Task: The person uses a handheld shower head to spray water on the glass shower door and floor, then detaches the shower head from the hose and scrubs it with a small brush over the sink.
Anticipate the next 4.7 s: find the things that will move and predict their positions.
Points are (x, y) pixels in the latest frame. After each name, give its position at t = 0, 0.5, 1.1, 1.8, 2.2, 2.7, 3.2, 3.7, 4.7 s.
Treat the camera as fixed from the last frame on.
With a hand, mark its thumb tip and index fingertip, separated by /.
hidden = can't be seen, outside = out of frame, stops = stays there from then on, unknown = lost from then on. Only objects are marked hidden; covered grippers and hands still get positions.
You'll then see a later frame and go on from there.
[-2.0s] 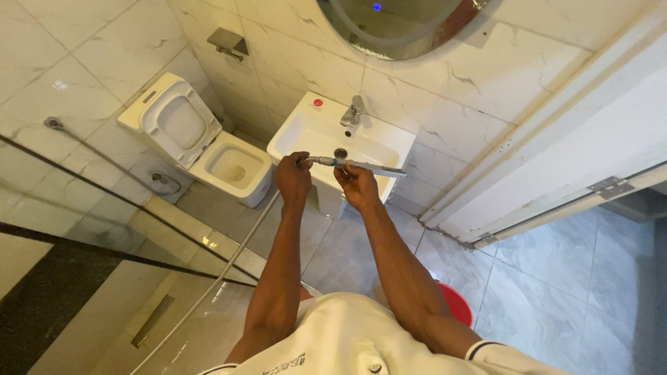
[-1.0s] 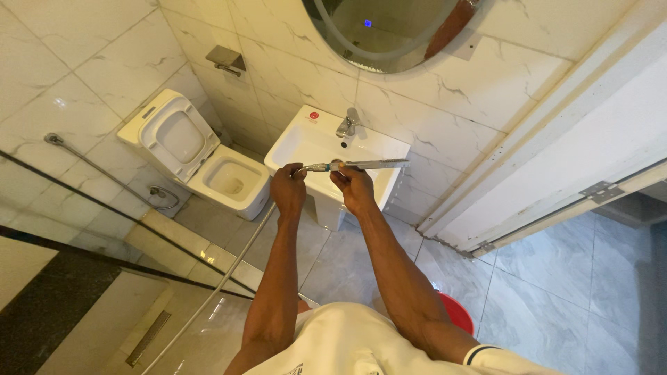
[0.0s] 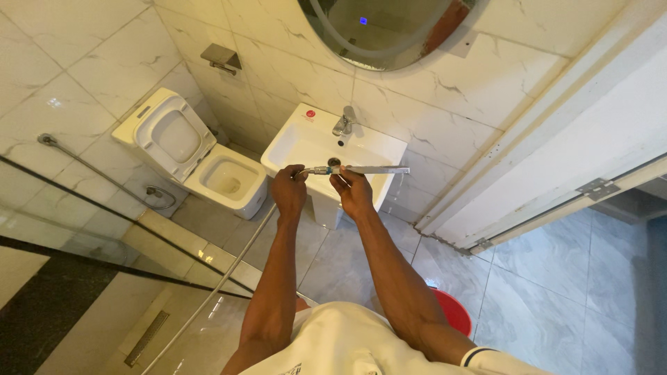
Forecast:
chrome handheld shower head: (370, 170) (366, 178) (367, 181) (369, 183) (371, 176) (373, 171) stops

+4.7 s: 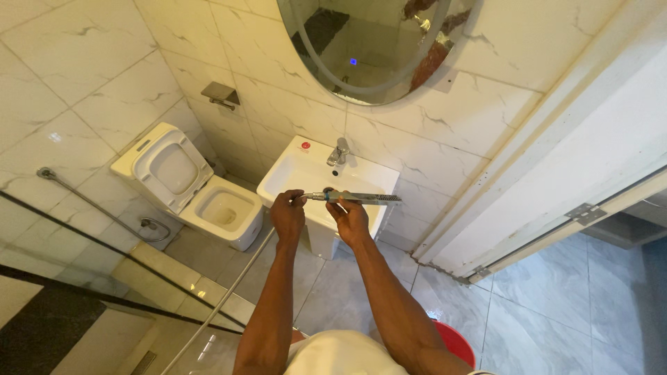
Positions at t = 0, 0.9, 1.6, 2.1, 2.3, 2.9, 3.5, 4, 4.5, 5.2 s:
chrome handheld shower head: (364, 197) (366, 187) (365, 189) (364, 196) (365, 201) (375, 208) (395, 197) (387, 230) (385, 220) (341, 194)
silver flexible shower hose: (226, 295) (221, 304) (215, 315) (209, 331) (206, 340) (217, 329) (247, 281) (238, 309) (236, 332) (193, 347)
left hand: (304, 197)/(299, 192) (303, 201)/(299, 197) (303, 204)/(299, 199) (307, 214)/(303, 212) (309, 219)/(305, 216) (320, 213)/(315, 206) (345, 182)/(341, 176) (339, 213)/(335, 207) (335, 239)/(334, 238) (325, 222)/(323, 213)
right hand: (342, 198)/(344, 192) (338, 193)/(344, 187) (338, 194)/(344, 191) (338, 197)/(345, 204) (339, 202)/(346, 208) (356, 205)/(353, 207) (382, 193)/(376, 188) (372, 222)/(367, 224) (361, 223)/(371, 230) (321, 212)/(336, 215)

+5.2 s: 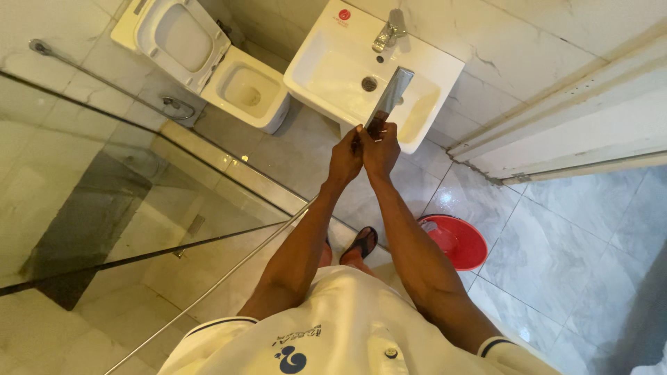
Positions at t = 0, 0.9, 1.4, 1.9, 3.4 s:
chrome handheld shower head: (388, 102) (299, 97) (333, 102) (395, 108) (366, 157)
silver flexible shower hose: (224, 279) (193, 278) (209, 285) (248, 283) (227, 303)
left hand: (363, 140)/(361, 126) (307, 130)/(296, 119) (337, 138)/(326, 126) (391, 144)/(380, 127) (356, 186)/(348, 170)
right hand: (359, 127)/(378, 130) (310, 136)/(310, 124) (344, 150)/(344, 142) (384, 160)/(384, 151) (363, 181)/(367, 171)

